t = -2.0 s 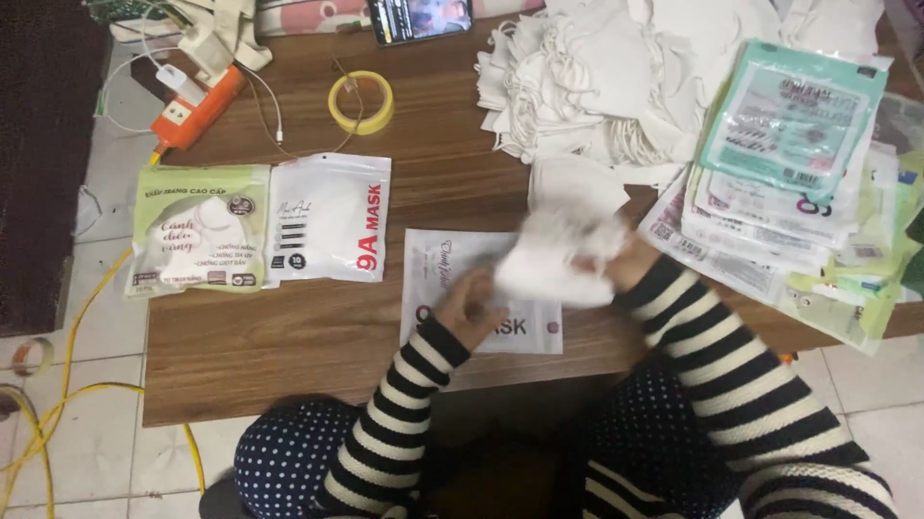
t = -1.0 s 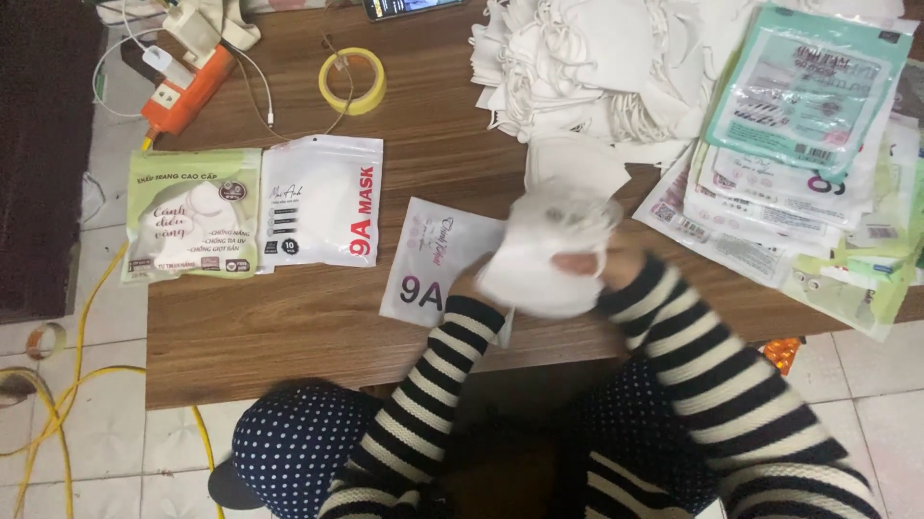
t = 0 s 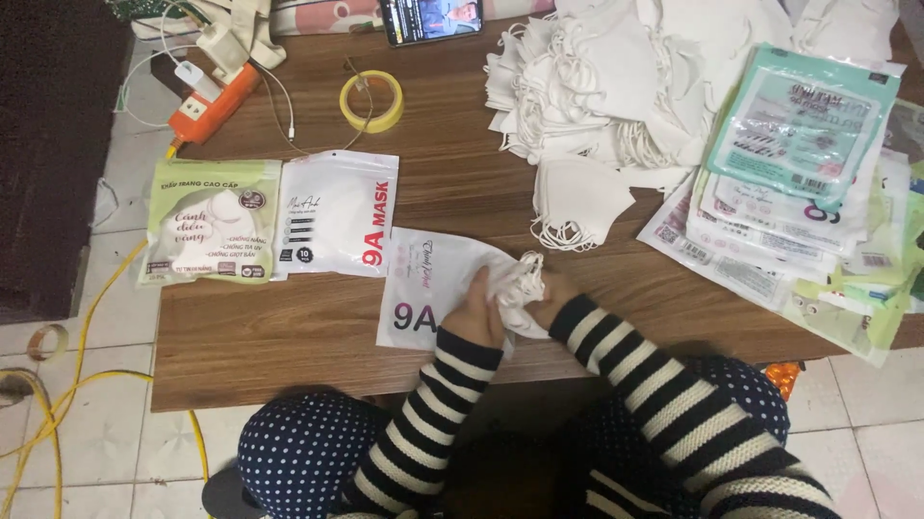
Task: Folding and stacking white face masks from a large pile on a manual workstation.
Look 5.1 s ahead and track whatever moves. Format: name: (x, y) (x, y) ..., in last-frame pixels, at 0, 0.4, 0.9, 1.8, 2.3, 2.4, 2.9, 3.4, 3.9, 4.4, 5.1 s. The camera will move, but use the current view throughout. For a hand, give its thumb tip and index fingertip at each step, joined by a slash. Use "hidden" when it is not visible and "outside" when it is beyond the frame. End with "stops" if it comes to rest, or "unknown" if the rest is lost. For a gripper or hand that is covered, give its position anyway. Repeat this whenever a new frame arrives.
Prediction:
bunch of white face masks: (517, 293) (482, 300) hidden hidden hidden hidden hidden hidden hidden hidden hidden
white 9A mask pouch with purple lettering: (442, 291) (443, 319) (509, 322) (314, 225) (309, 233) stops
left hand: (490, 300)/(484, 269) (536, 314)/(539, 281) (448, 306)/(370, 253) (283, 250)/(251, 275) (423, 290)/(411, 264) stops
right hand: (522, 304)/(518, 283) (518, 321)/(516, 301) (502, 276)/(499, 263) (462, 211)/(459, 205) (444, 136)/(424, 78) (434, 124)/(415, 61) (426, 86)/(407, 14) (428, 73)/(408, 11) (427, 88)/(410, 18) (426, 78)/(404, 20) (430, 91)/(419, 47)

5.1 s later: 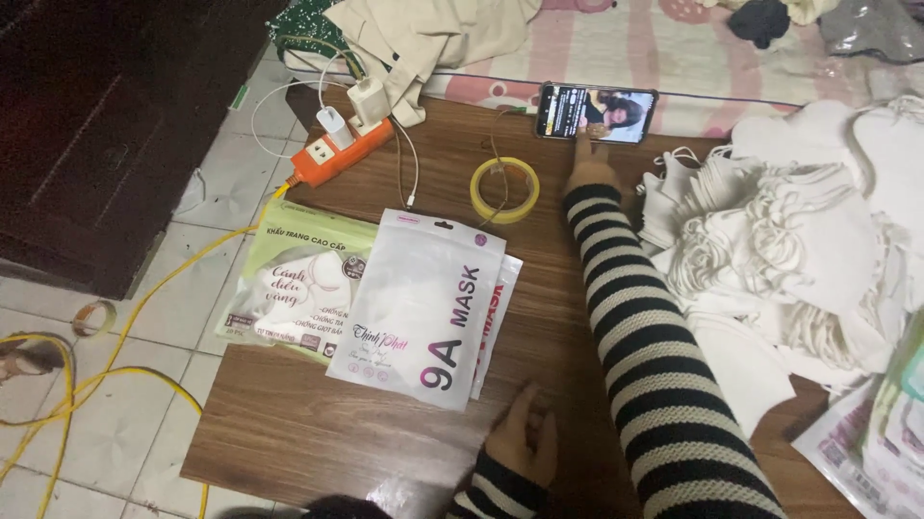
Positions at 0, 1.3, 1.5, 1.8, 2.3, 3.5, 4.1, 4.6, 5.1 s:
white folded face mask: (752, 378) (667, 390) (666, 393) (660, 387) (662, 386) (599, 459) (589, 443) (582, 435) (561, 433)
white folded face mask: hidden hidden hidden hidden hidden (710, 413) (710, 413) (717, 412) (669, 497)
left hand: (547, 421)/(530, 382) (597, 455)/(596, 431) (586, 438)/(584, 419) (583, 434)/(583, 417) (585, 437)/(586, 421) (569, 422)/(580, 415) (557, 404)/(567, 406) (549, 400)/(557, 400) (552, 401)/(568, 404)
right hand: (581, 174)/(583, 126) (665, 414)/(693, 361) (664, 415)/(695, 362) (661, 409)/(692, 367) (663, 409)/(686, 361) (615, 429)/(622, 401) (655, 393)/(674, 365) (696, 370)/(711, 365) (629, 429)/(633, 418)

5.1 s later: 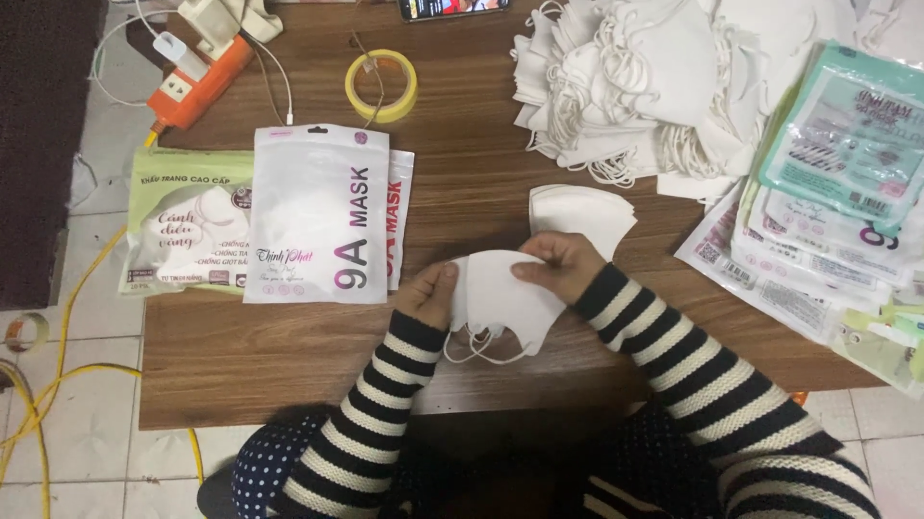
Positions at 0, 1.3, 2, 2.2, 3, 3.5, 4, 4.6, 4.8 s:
white folded face mask: (513, 296) (492, 294) (491, 294) (491, 292) (469, 284) hidden hidden hidden hidden
white folded face mask: (580, 215) (580, 215) (560, 224) (559, 223) (540, 266) (497, 301) (488, 293) stops
right hand: (515, 272)/(519, 263) (566, 225)/(585, 191) (573, 228)/(590, 200) (569, 228)/(580, 202) (542, 236)/(549, 226) (507, 271)/(512, 265) (539, 233)/(542, 221) (569, 232)/(583, 198) (572, 222)/(574, 206)

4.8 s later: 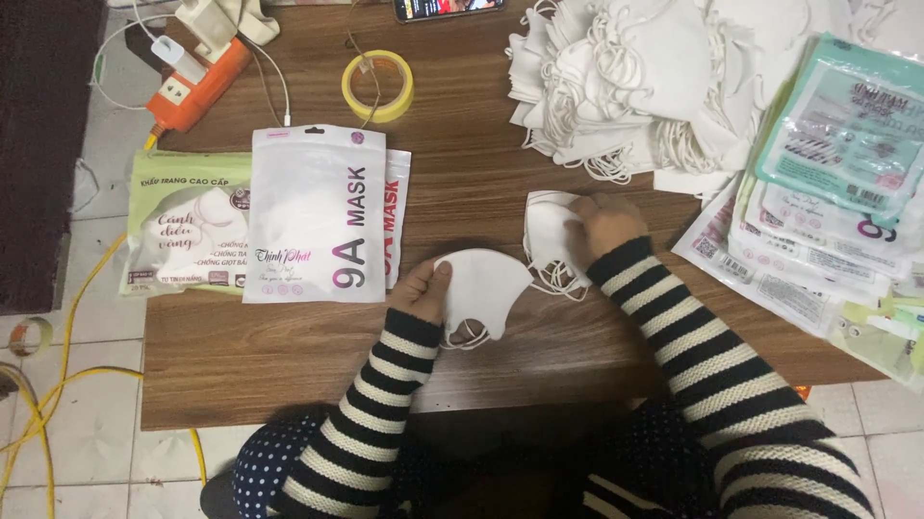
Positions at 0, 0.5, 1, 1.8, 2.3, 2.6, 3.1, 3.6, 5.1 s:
white folded face mask: (484, 288) (457, 293) hidden hidden hidden hidden hidden hidden hidden
white folded face mask: (556, 228) (508, 292) (491, 303) (493, 294) (488, 292) (491, 292) (490, 294) (490, 296) hidden
white folded face mask: hidden (565, 218) (565, 218) (565, 218) (565, 218) (555, 227) (562, 236) (564, 238) (499, 297)
left hand: (442, 264)/(452, 260) (441, 261)/(450, 257) (447, 265)/(461, 261) (461, 271)/(469, 267) (452, 268)/(461, 260) (453, 267)/(459, 260) (451, 267)/(457, 260) (450, 267)/(458, 262) (474, 274)/(476, 274)
right hand: (569, 221)/(571, 205) (512, 266)/(516, 257) (503, 281)/(505, 274) (511, 257)/(513, 250) (565, 233)/(582, 199) (571, 233)/(579, 205) (580, 237)/(582, 206) (580, 223)/(584, 203) (504, 263)/(507, 252)

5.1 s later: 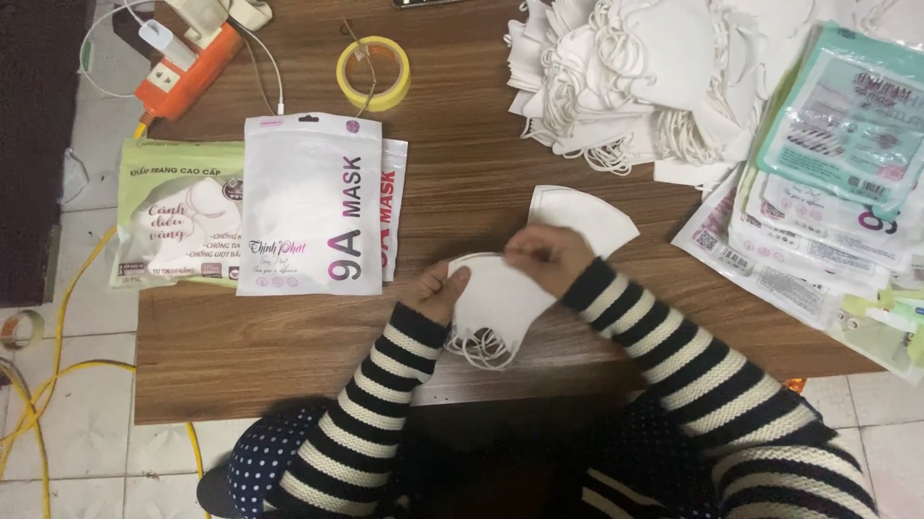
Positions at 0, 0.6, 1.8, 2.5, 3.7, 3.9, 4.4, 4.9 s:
white folded face mask: (583, 218) (565, 228) (501, 303) (494, 290) hidden hidden hidden hidden
white folded face mask: hidden hidden (580, 220) (564, 226) (499, 296) stops
left hand: (473, 269)/(475, 269) (455, 258)/(458, 259) (460, 266)/(473, 266) (457, 260)/(458, 261) (446, 259)/(457, 259) (450, 256)/(464, 262) (453, 262)/(461, 268) (455, 261)/(461, 265)
right hand: (504, 257)/(507, 247) (585, 227)/(595, 195) (501, 273)/(504, 266) (585, 230)/(596, 191) (509, 275)/(514, 266) (511, 273)/(515, 264) (533, 232)/(540, 226) (569, 229)/(587, 202)

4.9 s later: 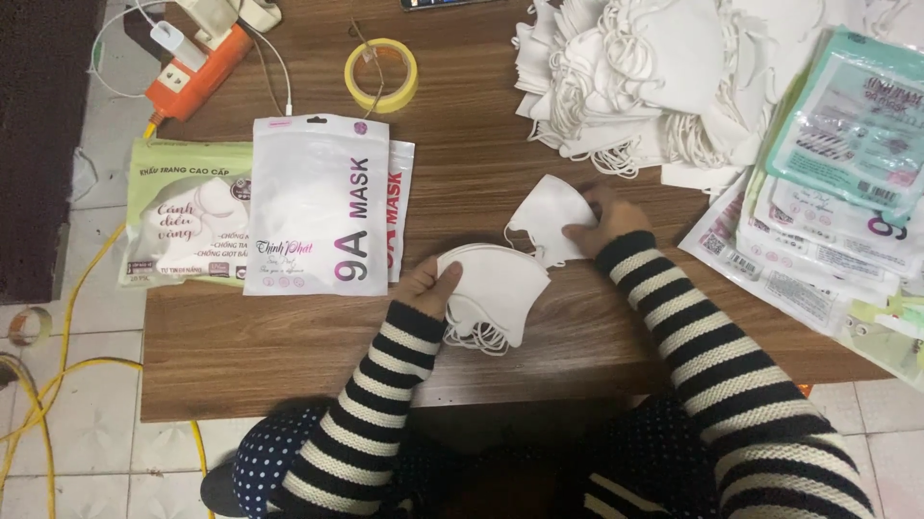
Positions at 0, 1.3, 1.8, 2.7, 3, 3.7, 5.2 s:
white folded face mask: (554, 216) (499, 295) (498, 292) (486, 285) (490, 288) (474, 285) (475, 281)
small stack of white face masks: hidden hidden (657, 50) (649, 28) (646, 16) (577, 227) (588, 234)
left hand: (457, 260)/(463, 264) (474, 269)/(475, 271) (479, 292)/(477, 255) (464, 279)/(479, 258) (462, 281)/(479, 258) (454, 277)/(468, 250) (456, 275)/(465, 257)
right hand: (570, 229)/(588, 202) (505, 277)/(511, 271) (502, 277)/(505, 256) (645, 44)/outside (638, 47)/outside (583, 229)/(586, 216) (603, 220)/(602, 206)

